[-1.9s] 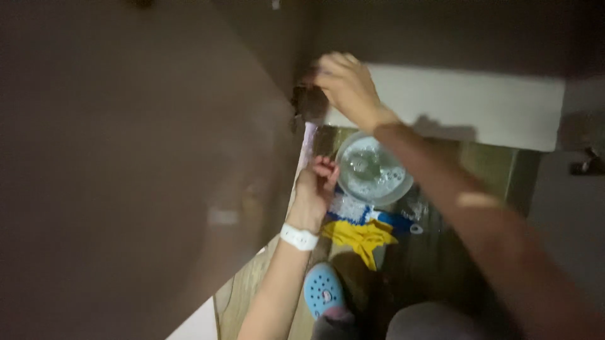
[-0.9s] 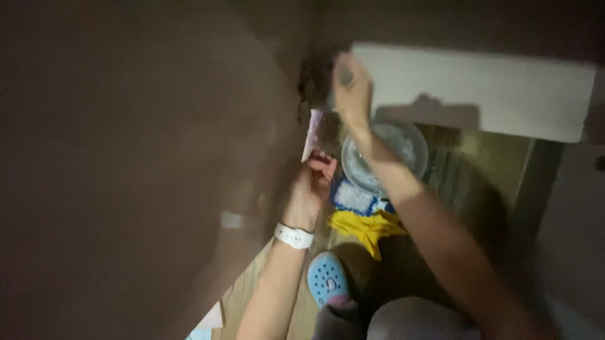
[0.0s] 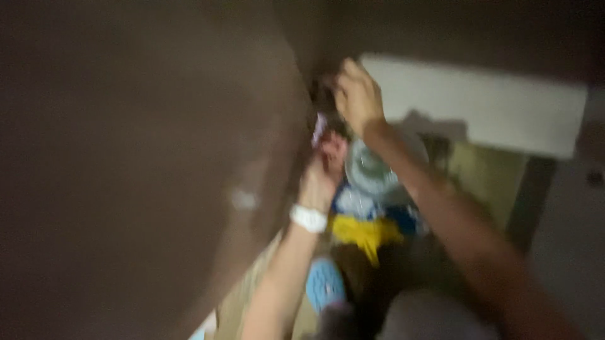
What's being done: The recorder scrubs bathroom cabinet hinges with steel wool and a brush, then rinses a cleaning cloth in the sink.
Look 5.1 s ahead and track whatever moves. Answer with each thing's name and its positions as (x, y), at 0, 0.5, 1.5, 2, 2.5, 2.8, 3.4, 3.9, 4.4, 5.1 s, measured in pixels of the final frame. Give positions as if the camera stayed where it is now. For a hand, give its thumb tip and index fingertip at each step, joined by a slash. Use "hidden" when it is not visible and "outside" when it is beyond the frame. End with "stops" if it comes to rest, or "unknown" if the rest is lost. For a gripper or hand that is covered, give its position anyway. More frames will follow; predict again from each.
gray steel wool pad: hidden hidden (410, 147) (376, 162) (378, 165) (380, 173) hidden hidden hidden hidden
left hand: (327, 140)/(328, 133) (331, 141)/(328, 135) (337, 159)/(332, 149) (332, 162)/(334, 165) (333, 167)/(331, 158) (338, 166)/(336, 158) (328, 150)/(324, 145) (331, 154)/(326, 147) (337, 151)/(332, 145) (339, 148)/(335, 143)
right hand: (344, 90)/(342, 90) (341, 88)/(341, 88) (414, 131)/(401, 120) (374, 162)/(372, 150) (372, 165)/(369, 164) (378, 161)/(371, 156) (331, 98)/(322, 91) (332, 91)/(318, 83) (335, 95)/(334, 91) (329, 102)/(318, 93)

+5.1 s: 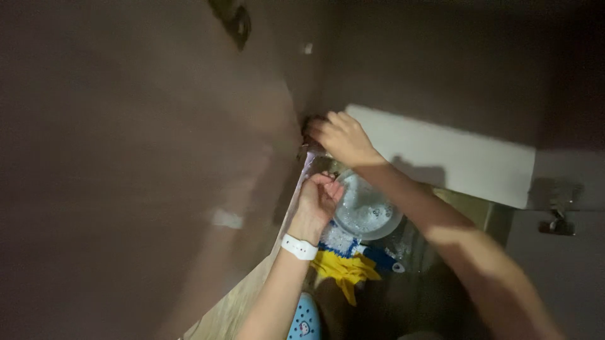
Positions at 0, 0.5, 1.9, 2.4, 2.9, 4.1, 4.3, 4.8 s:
left hand: (328, 179)/(324, 174) (325, 175)/(323, 172) (318, 174)/(328, 165) (314, 174)/(326, 165) (313, 173)/(324, 164) (304, 169)/(315, 163) (308, 173)/(315, 165) (303, 175)/(316, 166)
right hand: (322, 137)/(313, 129) (324, 137)/(316, 131) (323, 128)/(316, 121) (329, 138)/(325, 135) (327, 139)/(321, 134) (328, 129)/(320, 121) (329, 132)/(332, 118) (327, 123)/(315, 117)

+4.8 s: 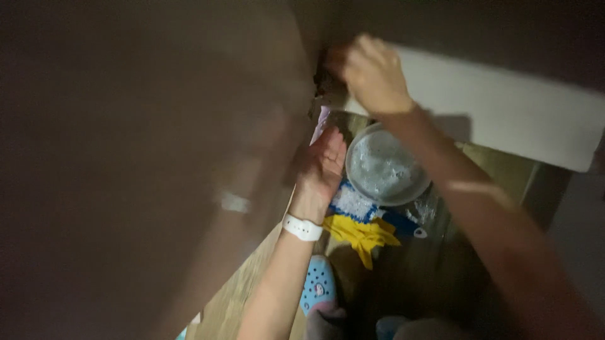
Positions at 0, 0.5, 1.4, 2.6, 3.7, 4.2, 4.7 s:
gray steel wool pad: hidden hidden (344, 87) (348, 127) (347, 108) (364, 105) (371, 87)
left hand: (316, 137)/(331, 127) (320, 147)/(336, 137) (328, 142)/(339, 132) (315, 144)/(331, 133) (321, 144)/(332, 136) (328, 144)/(334, 140) (327, 149)/(330, 146)
right hand: (347, 74)/(332, 65) (365, 74)/(362, 74) (353, 82)/(345, 72) (344, 110)/(336, 98) (357, 107)/(353, 98) (362, 97)/(360, 83) (377, 77)/(381, 51)

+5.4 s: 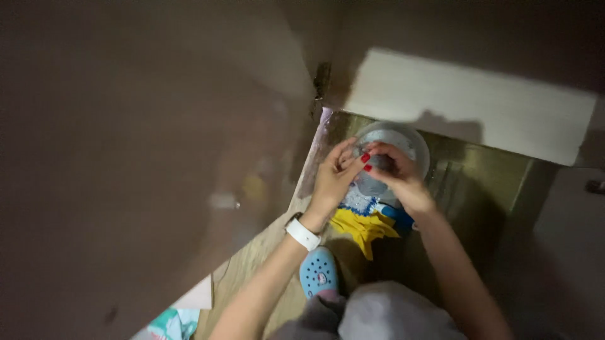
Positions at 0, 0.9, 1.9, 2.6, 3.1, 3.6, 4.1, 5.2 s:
gray steel wool pad: (374, 173) (416, 174) (408, 189) (383, 171) (382, 165) (374, 162) (385, 175) (327, 95)
left hand: (361, 160)/(359, 140) (381, 154)/(386, 155) (394, 177)/(384, 148) (365, 160)/(366, 137) (342, 166)/(325, 137) (338, 165)/(346, 153) (372, 166)/(369, 145) (325, 133)/(320, 111)
right hand: (368, 175)/(369, 153) (400, 189)/(409, 153) (396, 186)/(406, 169) (397, 158)/(381, 135) (374, 170)/(376, 143) (365, 167)/(369, 159) (384, 167)/(376, 150) (336, 99)/(329, 85)

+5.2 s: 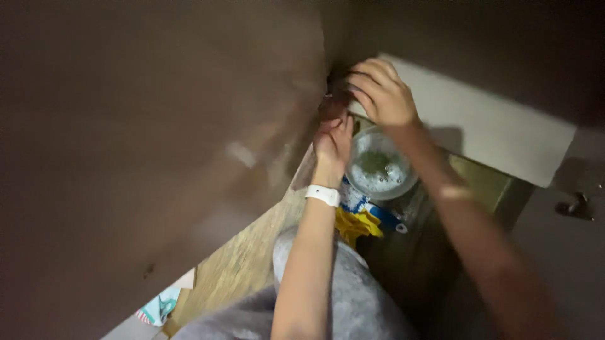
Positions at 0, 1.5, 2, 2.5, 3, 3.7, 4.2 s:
gray steel wool pad: (348, 85) hidden hidden hidden hidden (398, 47) (350, 110)
left hand: (335, 122)/(332, 101) (326, 98)/(333, 78) (323, 98)/(332, 80) (328, 103)/(321, 97) (325, 95)/(332, 79) (346, 123)/(348, 117) (337, 128)/(338, 114)
right hand: (356, 89)/(352, 75) (357, 92)/(342, 85) (367, 100)/(355, 86) (367, 105)/(370, 102) (365, 95)/(358, 86) (384, 44)/(387, 31) (351, 94)/(348, 80)

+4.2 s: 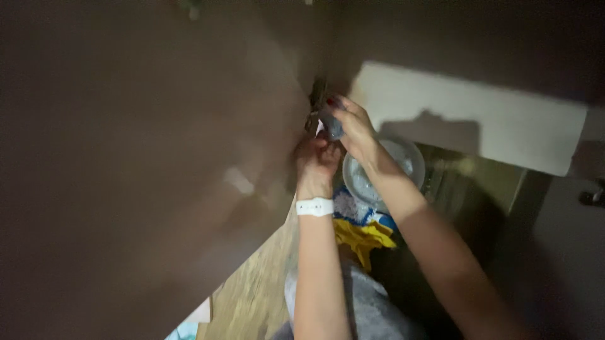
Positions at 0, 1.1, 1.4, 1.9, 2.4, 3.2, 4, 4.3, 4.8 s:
gray steel wool pad: (331, 122) (321, 126) (324, 139) (313, 126) (312, 129) (366, 39) (363, 41) (386, 51) (420, 97)
left hand: (322, 140)/(321, 126) (311, 140)/(312, 129) (308, 141)/(309, 129) (302, 136)/(308, 120) (302, 136)/(312, 126) (321, 162)/(323, 165) (346, 176)/(343, 177) (338, 155)/(313, 148) (323, 152)/(333, 151)
right hand: (329, 107)/(325, 93) (316, 123)/(316, 110) (318, 138)/(317, 126) (309, 134)/(305, 125) (316, 139)/(308, 133) (368, 56)/(373, 34) (369, 50)/(370, 37) (385, 66)/(387, 50) (415, 107)/(423, 87)

